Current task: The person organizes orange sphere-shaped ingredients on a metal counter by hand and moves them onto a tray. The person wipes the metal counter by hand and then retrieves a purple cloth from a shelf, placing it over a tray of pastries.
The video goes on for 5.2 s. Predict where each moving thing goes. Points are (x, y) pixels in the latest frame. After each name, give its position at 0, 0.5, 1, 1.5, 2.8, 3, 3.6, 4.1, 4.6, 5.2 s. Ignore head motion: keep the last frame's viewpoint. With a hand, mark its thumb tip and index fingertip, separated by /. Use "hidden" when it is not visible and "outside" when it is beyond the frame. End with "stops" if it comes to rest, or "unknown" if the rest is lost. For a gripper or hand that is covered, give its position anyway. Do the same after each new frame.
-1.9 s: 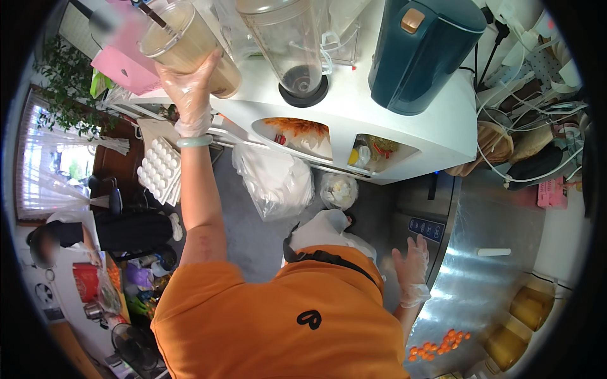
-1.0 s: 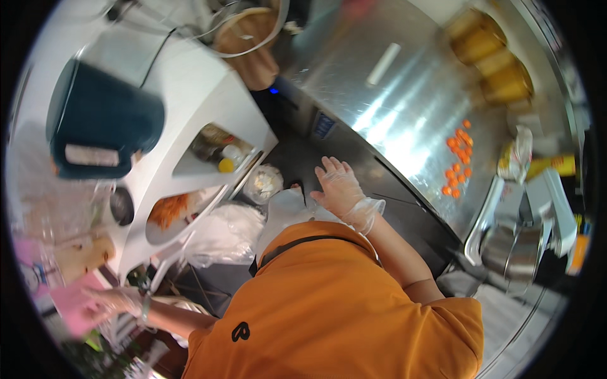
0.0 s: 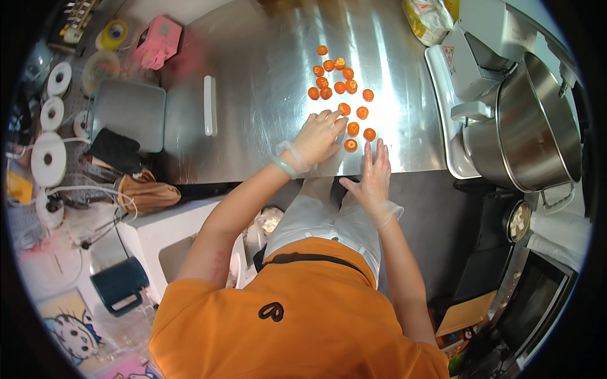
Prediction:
handful of orange spheres: (348, 117) (351, 111) (345, 110) (339, 111) (347, 107) (344, 114) (343, 121) (338, 118) (348, 162) (425, 333)
handful of orange spheres: (360, 140) (356, 130) (362, 114) (358, 121) (354, 120) (356, 119) (351, 130) (363, 130) (387, 228) (389, 358)
left hand: (337, 146)/(348, 119) (345, 128)/(358, 109) (340, 126)/(352, 111) (337, 117)/(343, 107) (349, 105)/(352, 105) (348, 106)/(352, 108) (352, 120)/(355, 117) (342, 111)/(347, 108) (356, 152)/(363, 152) (433, 332)/(433, 331)
right hand: (345, 180)/(370, 143) (343, 149)/(368, 121) (354, 133)/(362, 110) (351, 135)/(355, 114) (350, 131)/(362, 118) (350, 127)/(363, 115) (349, 137)/(358, 119) (354, 129)/(370, 118) (379, 218)/(388, 209) (393, 353)/(398, 346)

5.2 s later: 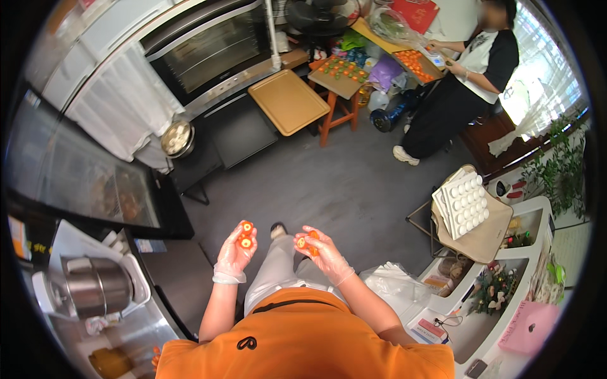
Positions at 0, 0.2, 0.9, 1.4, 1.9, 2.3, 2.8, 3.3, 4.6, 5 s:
handful of orange spheres: (246, 236) (268, 176) (314, 88) (334, 87) (338, 75) (309, 66) (317, 66) (358, 59) (424, 68) (424, 63)
handful of orange spheres: (308, 244) (335, 194) (360, 113) (386, 96) (387, 95) (363, 78) (378, 78) (426, 74) (430, 73) (429, 69)
left hand: (239, 227)/(242, 222) (263, 167)/(267, 165) (310, 80)/(313, 81) (329, 81)/(331, 82) (334, 67)/(336, 70) (306, 60)/(309, 61) (315, 60)/(317, 62) (357, 54)/(359, 58) (425, 69)/(426, 65) (423, 65)/(423, 60)
right hand: (306, 235)/(303, 227) (334, 185)/(331, 179) (361, 104)/(353, 104) (385, 89)/(375, 89) (387, 89)/(379, 88) (364, 71)/(357, 72) (379, 70)/(374, 74) (423, 71)/(424, 73) (429, 74)/(435, 71) (429, 72)/(433, 68)

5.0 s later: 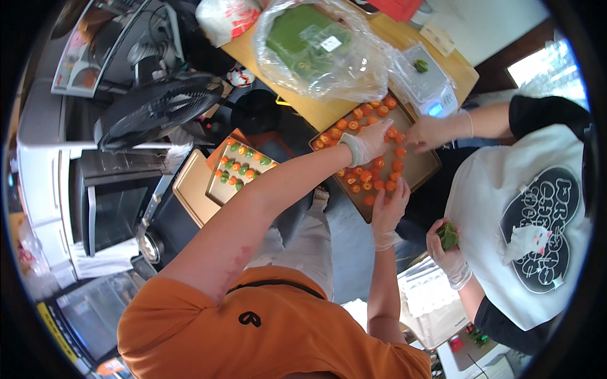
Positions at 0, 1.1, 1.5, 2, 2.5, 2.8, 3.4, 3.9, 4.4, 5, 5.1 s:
left hand: (386, 144)/(391, 120) (299, 353)/(299, 353) (272, 355)/(273, 353) (236, 371)/(237, 371) outside (208, 377)/(207, 378) (208, 371)/(205, 373) (208, 372)/(206, 373) (208, 371)/(207, 372) outside/(210, 377) outside/(210, 376)
right hand: (384, 190)/(400, 176) (245, 353)/(233, 353) (237, 358)/(229, 358) (213, 368)/(209, 368) (204, 370)/(197, 371) (205, 367)/(198, 368) (207, 369)/(202, 369) (207, 368)/(204, 369) (203, 371)/(205, 369) (203, 377)/(207, 375) (205, 377)/(208, 375)

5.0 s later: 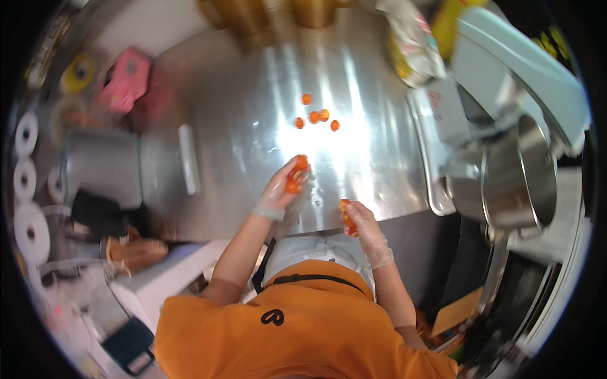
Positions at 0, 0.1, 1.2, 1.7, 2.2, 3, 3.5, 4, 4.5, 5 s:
handful of orange spheres: (297, 174) (299, 184) (433, 352) (433, 372) outside outside outside outside hidden hidden
handful of orange spheres: (348, 218) (347, 224) outside outside outside outside outside outside hidden hidden
left hand: (293, 161)/(304, 160) (297, 170)/(309, 169) (442, 354)/(436, 356) (438, 374)/(431, 377) outside outside outside outside (449, 354)/(453, 348) (354, 354)/(350, 350)
right hand: (347, 204)/(340, 205) (347, 212)/(340, 213) (389, 378)/(389, 372) outside outside outside outside outside outside (425, 369)/(433, 365)

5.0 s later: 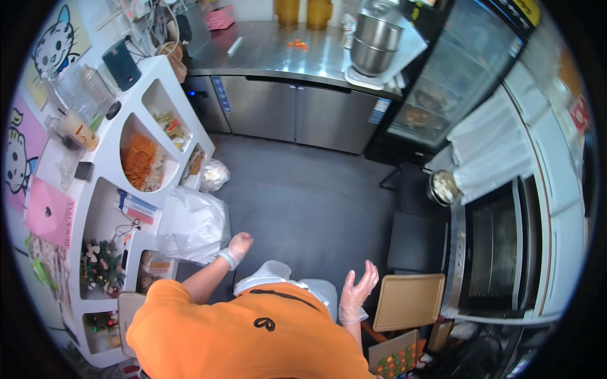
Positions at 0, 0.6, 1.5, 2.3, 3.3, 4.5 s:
pair of orange spheres: (303, 46) (303, 46) (301, 44) (289, 28) (257, 37) (239, 55)
left hand: (254, 239)/(252, 236) (299, 150)/(297, 150) (268, 59)/(268, 60) (279, 30)/(283, 34) (253, 38)/(257, 41) (235, 54)/(239, 57)
right hand: (354, 273)/(369, 263) (362, 147)/(368, 139) (302, 50)/(301, 44) (289, 32)/(290, 30) (266, 32)/(266, 32) (295, 51)/(298, 49)

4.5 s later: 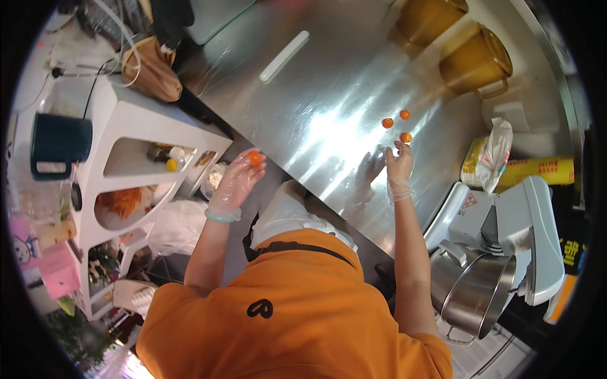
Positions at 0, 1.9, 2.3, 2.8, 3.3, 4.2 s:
pair of orange spheres: (255, 158) (336, 185) (381, 265) outside outside outside
handful of orange spheres: (400, 128) (369, 202) (363, 283) (283, 373) outside outside
left hand: (245, 157)/(257, 151) (323, 172)/(324, 180) (367, 235)/(361, 238) (326, 357)/(320, 353) outside outside
right hand: (385, 148)/(393, 141) (379, 188)/(361, 178) (376, 276)/(373, 259) (290, 373)/(298, 367) outside outside

